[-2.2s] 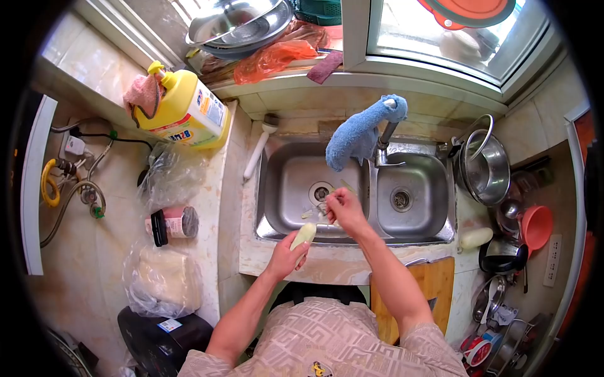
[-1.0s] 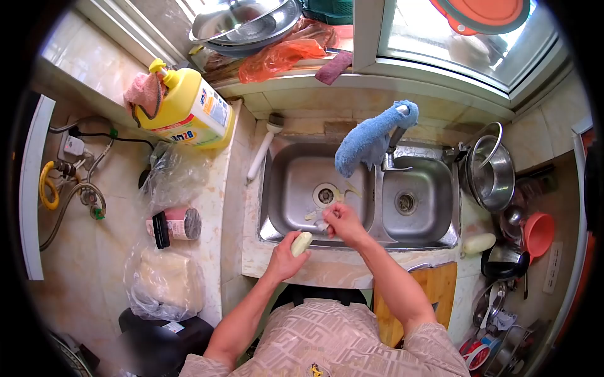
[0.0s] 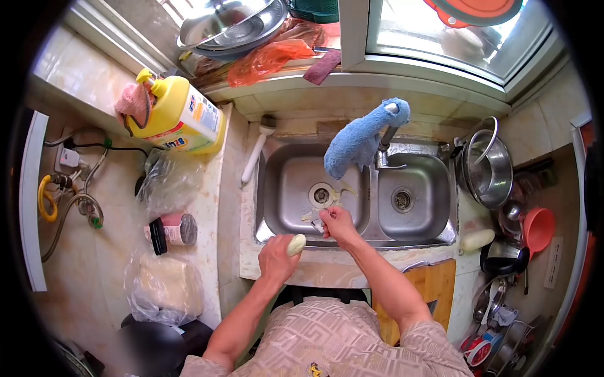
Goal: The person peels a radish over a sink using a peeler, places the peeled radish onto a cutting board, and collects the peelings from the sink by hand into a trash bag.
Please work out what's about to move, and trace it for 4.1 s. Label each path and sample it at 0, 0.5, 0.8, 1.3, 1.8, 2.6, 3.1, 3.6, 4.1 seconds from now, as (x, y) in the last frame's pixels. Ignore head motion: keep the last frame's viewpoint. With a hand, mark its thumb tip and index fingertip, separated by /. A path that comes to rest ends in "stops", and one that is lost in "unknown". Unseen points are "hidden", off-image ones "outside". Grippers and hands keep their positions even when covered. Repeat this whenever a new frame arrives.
slender pale radish: (295, 246) (298, 238) (295, 241) (291, 250) (285, 245) (292, 251) (320, 253) (403, 262) (449, 295)
small metal peeler: (319, 225) (310, 230) (304, 233) (312, 225) (302, 241) (341, 236) (363, 233) (434, 265) (470, 297)
left hand: (302, 249)/(293, 239) (303, 243)/(297, 237) (303, 246)/(294, 235) (293, 249)/(289, 241) (295, 242)/(286, 238) (293, 243)/(302, 236) (310, 228)/(329, 244) (399, 241)/(407, 247) (432, 302)/(433, 290)
right hand: (320, 212)/(322, 217) (334, 205)/(339, 207) (307, 219)/(311, 225) (310, 216)/(314, 223) (305, 217)/(308, 224) (326, 211)/(330, 215) (374, 226)/(373, 232) (446, 263)/(444, 266) (478, 297)/(474, 299)

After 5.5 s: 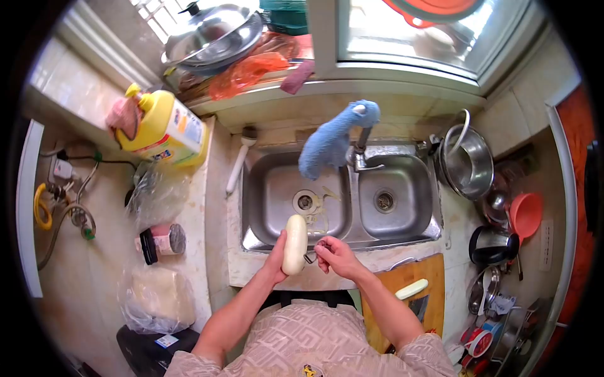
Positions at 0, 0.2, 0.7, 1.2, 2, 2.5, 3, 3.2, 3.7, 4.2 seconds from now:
thick white radish: (294, 245) (287, 241) (284, 246) (280, 247) (275, 261) (283, 242) (283, 249) (282, 262) (274, 249) (278, 270)
small metal peeler: (311, 256) (288, 260) (284, 254) (281, 261) (314, 215) (289, 263) (285, 263) (295, 230) (275, 269) (305, 217)
left hand: (284, 231)/(304, 236) (274, 227)/(297, 235) (272, 230)/(293, 240) (269, 230)/(288, 241) (264, 244)/(286, 254) (271, 228)/(291, 231) (275, 231)/(294, 241) (274, 242)/(295, 251) (262, 234)/(281, 238) (267, 252)/(289, 258)
right hand: (317, 248)/(316, 252) (290, 248)/(292, 253) (286, 239)/(288, 245) (280, 249)/(284, 253) (313, 217)/(314, 220) (290, 251)/(292, 252) (284, 251)/(289, 252) (297, 222)/(301, 224) (274, 257)/(279, 257) (309, 216)/(312, 216)

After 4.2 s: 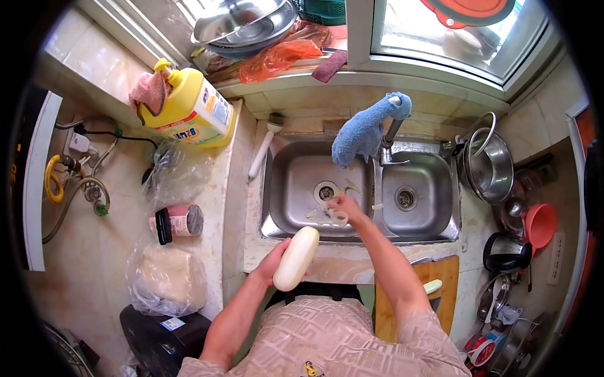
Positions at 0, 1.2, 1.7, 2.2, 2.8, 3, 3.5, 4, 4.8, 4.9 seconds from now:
thick white radish: (296, 258) (306, 250) (295, 254) (304, 242) (293, 245) (290, 235) (299, 235) (295, 237) stops
small metal peeler: (327, 206) (312, 249) (345, 201) (304, 255) (346, 191) (310, 224) (297, 250) (298, 246) (323, 219) (303, 249)
left hand: (288, 238)/(309, 246) (299, 230)/(318, 237) (279, 235)/(306, 237) (293, 222)/(313, 227) (278, 223)/(305, 228) (277, 215)/(302, 219) (290, 214)/(311, 223) (287, 215)/(307, 221) (279, 217)/(300, 220) (284, 214)/(304, 219)
right hand: (332, 205)/(334, 207) (313, 237)/(315, 239) (345, 205)/(349, 204) (304, 244)/(308, 247) (342, 196)/(348, 196) (316, 218)/(318, 220) (299, 238)/(302, 238) (298, 235)/(303, 238) (327, 211)/(329, 213) (308, 233)/(309, 237)

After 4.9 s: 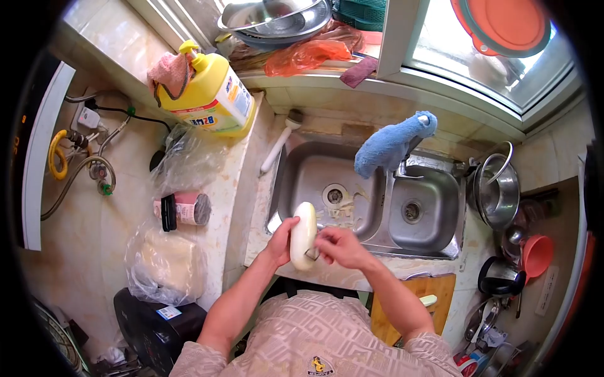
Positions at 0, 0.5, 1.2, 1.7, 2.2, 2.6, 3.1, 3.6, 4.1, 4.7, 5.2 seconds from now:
thick white radish: (303, 237) (302, 247) (306, 234) (299, 247) (309, 239) (306, 247) (301, 242) (307, 252) (314, 238) (305, 237) (295, 253)
small metal peeler: (312, 253) (320, 221) (308, 254) (310, 255) (311, 256) (316, 231) (323, 228) (359, 201) (320, 261) (310, 247) (345, 207)
left hand: (297, 215)/(315, 223) (303, 225)/(315, 234) (303, 212)/(321, 222) (289, 223)/(312, 227) (304, 214)/(321, 226) (302, 220)/(320, 231) (292, 218)/(314, 224) (298, 227)/(321, 234) (312, 214)/(329, 224) (306, 213)/(320, 222) (294, 226)/(311, 237)
right hand: (319, 238)/(319, 242) (326, 209)/(328, 212) (311, 241)/(313, 243) (351, 211)/(357, 211) (310, 245)/(314, 245) (318, 217)/(321, 221) (327, 214)/(329, 218) (359, 206)/(364, 207) (326, 244)/(324, 249) (312, 232)/(313, 236) (346, 207)/(349, 209)

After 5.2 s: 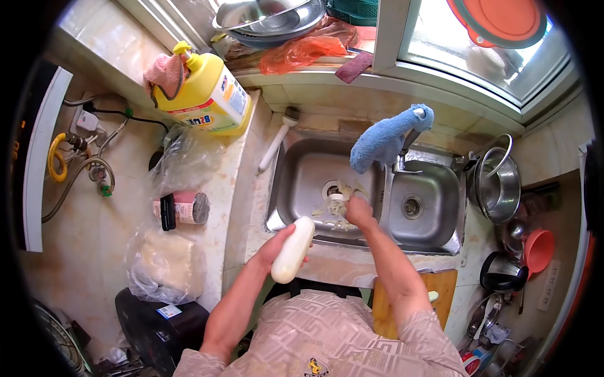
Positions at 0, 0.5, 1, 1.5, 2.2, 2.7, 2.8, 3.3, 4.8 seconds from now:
thick white radish: (293, 250) (302, 237) (302, 237) (301, 249) (301, 239) (294, 241) (293, 242) (297, 247) (292, 250)
small metal peeler: (343, 204) (310, 224) (307, 250) (331, 232) (353, 215) (330, 227) (326, 220) hidden hidden
left hand: (292, 223)/(309, 233) (298, 211)/(314, 221) (298, 212)/(316, 220) (293, 226)/(314, 229) (289, 215)/(314, 221) (279, 217)/(305, 223) (279, 217)/(304, 223) (284, 223)/(308, 228) (279, 228)/(302, 232)
right hand: (344, 203)/(348, 205) (316, 212)/(318, 215) (309, 235)/(309, 240) (354, 209)/(356, 207) (357, 216)/(357, 217) (333, 217)/(339, 221) (331, 211)/(333, 217) (398, 209)/(395, 210) (392, 209)/(387, 210)

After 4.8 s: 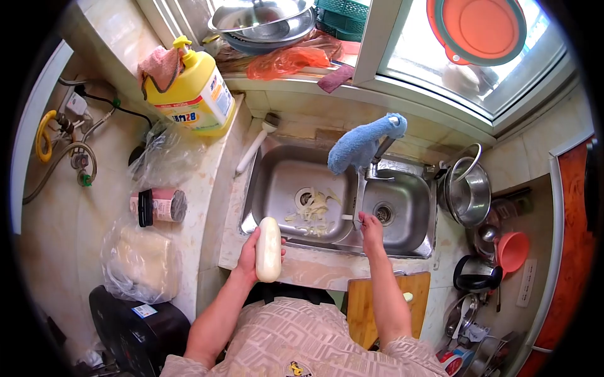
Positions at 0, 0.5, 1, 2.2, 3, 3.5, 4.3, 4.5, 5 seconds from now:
thick white radish: (269, 250) (270, 250) (266, 252) (276, 238) (269, 232) (274, 234) (267, 241) (266, 231) (276, 242)
small metal peeler: hidden hidden (326, 179) (277, 252) (283, 244) (275, 252) (306, 224) (313, 218) (290, 222)
left hand: (257, 227)/(279, 232) (259, 226)/(280, 232) (252, 230)/(274, 233) (272, 213)/(288, 223) (264, 209)/(283, 217) (271, 210)/(287, 220) (259, 218)/(279, 222) (260, 210)/(279, 216) (276, 220)/(293, 229)
right hand: (365, 214)/(360, 215) (380, 185)/(381, 185) (333, 184)/(334, 183) (280, 239)/(283, 242) (289, 229)/(288, 231) (276, 239)/(279, 241) (325, 205)/(327, 205) (311, 208)/(312, 212) (296, 209)/(297, 214)

